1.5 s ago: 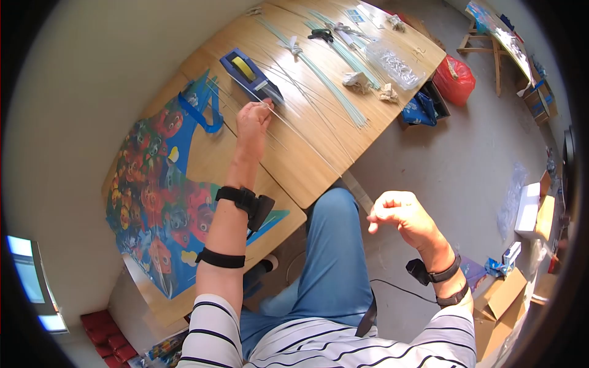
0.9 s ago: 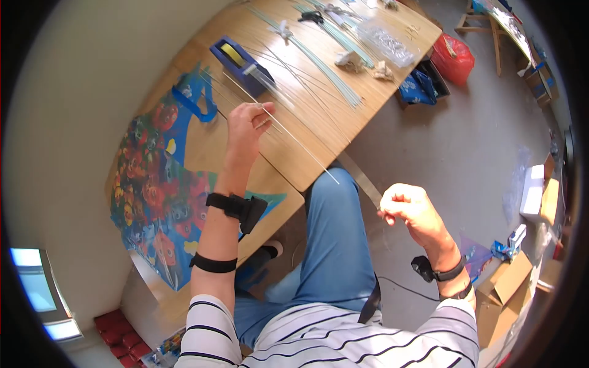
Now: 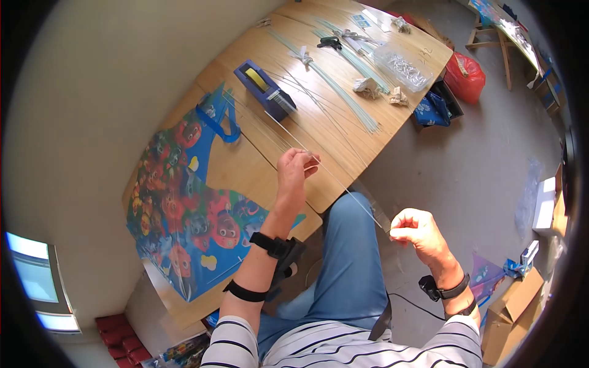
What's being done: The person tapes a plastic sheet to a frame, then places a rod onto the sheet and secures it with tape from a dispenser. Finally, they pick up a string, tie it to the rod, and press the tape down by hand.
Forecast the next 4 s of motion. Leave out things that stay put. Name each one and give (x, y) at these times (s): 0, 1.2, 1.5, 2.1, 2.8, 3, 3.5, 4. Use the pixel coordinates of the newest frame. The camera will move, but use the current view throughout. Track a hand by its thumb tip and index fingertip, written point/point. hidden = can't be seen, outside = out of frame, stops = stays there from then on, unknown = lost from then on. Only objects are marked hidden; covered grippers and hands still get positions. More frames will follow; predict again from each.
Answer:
clear tape strip: (354, 182) (337, 163) (334, 162) (344, 171) (258, 257) (204, 284) (184, 309) (188, 308)
left hand: (307, 154)/(308, 154) (274, 99)/(272, 100) (277, 100)/(272, 100) (280, 107)/(277, 104) (149, 256)/(143, 254) (133, 296)/(130, 294) (141, 322)/(139, 321) (151, 318)/(148, 317)
right hand: (393, 233)/(396, 231) (389, 225)/(390, 222) (386, 223)/(388, 221) (396, 231)/(397, 229) (366, 252)/(365, 249) (325, 265)/(322, 261) (270, 268)/(266, 263) (257, 263)/(257, 257)

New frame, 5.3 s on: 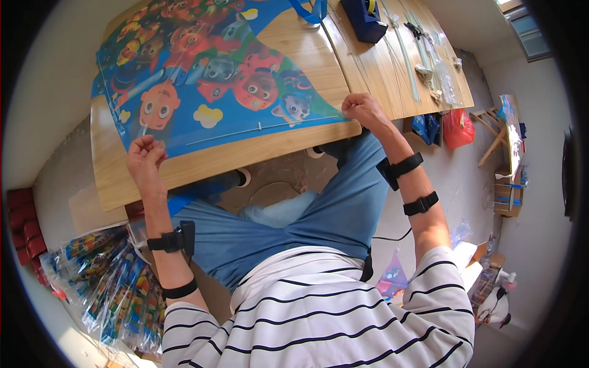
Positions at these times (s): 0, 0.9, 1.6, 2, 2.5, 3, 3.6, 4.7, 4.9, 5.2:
left hand: (161, 143)/(151, 137) (169, 142)/(159, 138) (170, 143)/(161, 139) (170, 143)/(161, 139) (172, 143)/(163, 139) (173, 143)/(163, 139) (173, 143)/(164, 139) (173, 136)/(164, 130) (174, 130)/(166, 124) (177, 130)/(173, 118)
right hand: (346, 113)/(345, 112) (343, 112)/(341, 111) (343, 111)/(341, 111) (344, 110)/(342, 110) (340, 113)/(343, 111) (340, 113)/(344, 110) (342, 112)/(344, 110) (293, 119)/(297, 113) (222, 136)/(226, 129) (190, 138)/(198, 132)

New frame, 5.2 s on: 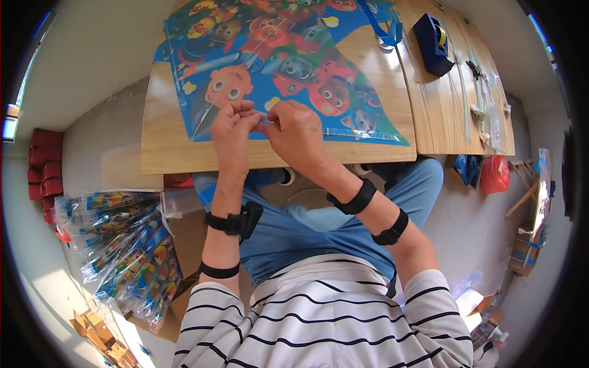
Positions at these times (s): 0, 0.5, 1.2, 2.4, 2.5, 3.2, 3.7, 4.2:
clear tape strip: (329, 132) (331, 133) (340, 135) (347, 134) stops
left hand: (255, 114)/(252, 103) (260, 118)/(258, 102) (263, 118)/(262, 102) (276, 127)/(273, 105) (279, 128)/(277, 106) (274, 132)/(270, 112) (271, 124)/(265, 103) (281, 126)/(273, 106)
right hand: (266, 126)/(276, 122) (279, 121)/(283, 120) (289, 123)/(292, 123) (294, 119)/(297, 124) (294, 121)/(297, 125) (299, 124)/(297, 127) (299, 125)/(297, 127) (295, 131)/(296, 128)

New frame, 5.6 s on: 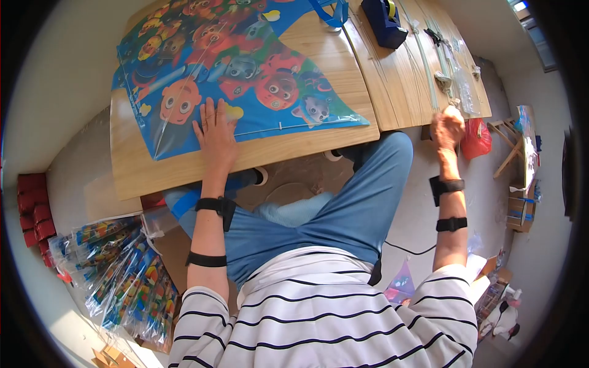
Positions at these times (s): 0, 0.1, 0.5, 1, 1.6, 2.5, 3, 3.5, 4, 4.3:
clear tape strip: (373, 117) (469, 141) (471, 167) (365, 194) (289, 129) hidden hidden hidden (277, 164) (272, 164)
left hand: (232, 121)/(221, 101) (232, 121)/(220, 101) (221, 109)/(210, 99) (285, 123)/(341, 124) (284, 121)/(292, 114) (320, 149)/(292, 85) (317, 143)/(306, 94) (291, 149)/(284, 107) (288, 157)/(288, 111) (279, 148)/(277, 109)
right hand: (440, 112)/(444, 115) (489, 150)/(492, 153) (478, 164)/(476, 167) (429, 87)/(408, 92) (304, 137)/(305, 132) (318, 102)/(279, 81) (322, 105)/(292, 99) (311, 104)/(314, 86) (285, 154)/(282, 148) (279, 158)/(279, 155)

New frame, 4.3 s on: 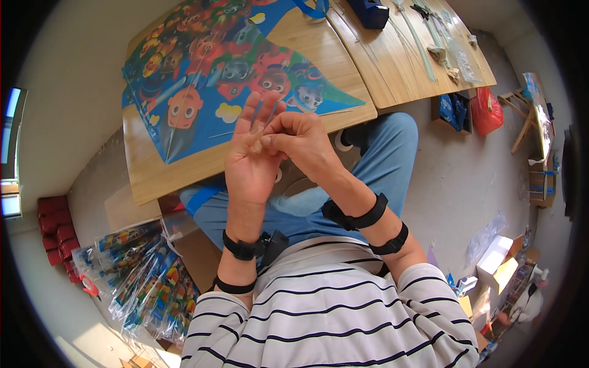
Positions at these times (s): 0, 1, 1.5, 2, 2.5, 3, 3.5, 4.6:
clear tape strip: (259, 144) (261, 133) hidden hidden hidden hidden hidden hidden
thin white rod with connector: (322, 114) (322, 114) (322, 114) (322, 114) (322, 114) (322, 114) (285, 113) (284, 109)
left hand: (261, 128)/(258, 96) (233, 112)/(241, 93) (209, 119)/(249, 84) (223, 122)/(266, 93) (211, 118)/(262, 95) (236, 137)/(234, 128) (225, 134)/(223, 127) (231, 131)/(230, 129)
right hand: (264, 138)/(265, 136) (278, 133)/(283, 99) (227, 170)/(238, 107) (212, 143)/(228, 79) (220, 177)/(219, 116) (339, 134)/(343, 128) (358, 111)/(361, 106) (352, 99)/(353, 99)

